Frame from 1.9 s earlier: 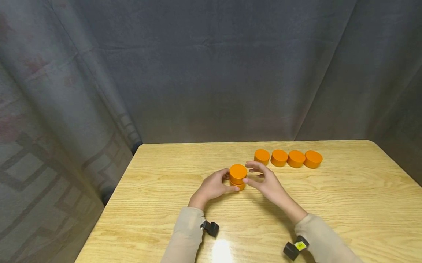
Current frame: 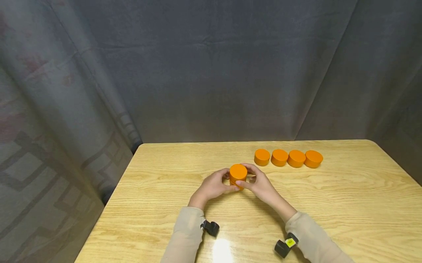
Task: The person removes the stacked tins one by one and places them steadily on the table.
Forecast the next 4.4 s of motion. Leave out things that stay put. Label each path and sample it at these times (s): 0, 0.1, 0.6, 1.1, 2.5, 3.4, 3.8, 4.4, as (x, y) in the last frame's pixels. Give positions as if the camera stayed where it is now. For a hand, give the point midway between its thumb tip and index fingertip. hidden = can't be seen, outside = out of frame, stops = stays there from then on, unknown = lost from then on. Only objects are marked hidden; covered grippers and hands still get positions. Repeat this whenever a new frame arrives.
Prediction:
round orange tin: (238, 174) (238, 174) (241, 172) (245, 172) (263, 169) (277, 168) (283, 167) (292, 166)
right hand: (242, 174) (242, 174) (245, 172) (248, 173) (267, 169) (282, 168) (288, 167) (298, 167)

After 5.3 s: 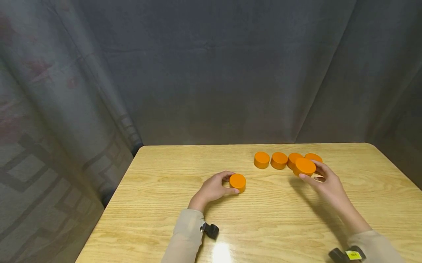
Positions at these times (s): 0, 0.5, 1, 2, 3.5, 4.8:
round orange tin: (305, 167) (314, 166) (323, 166) (335, 166) (334, 163) (331, 164)
right hand: (311, 168) (321, 167) (329, 168) (343, 167) (343, 164) (341, 163)

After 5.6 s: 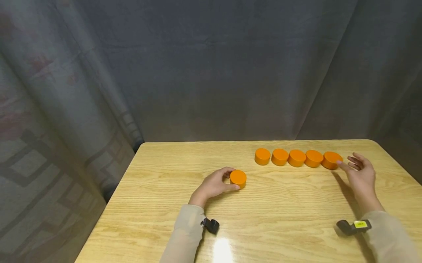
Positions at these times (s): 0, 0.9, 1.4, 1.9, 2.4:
round orange tin: (238, 180) (238, 179) (242, 179) (244, 170) hidden
left hand: (242, 181) (243, 181) (246, 181) (248, 171) unknown

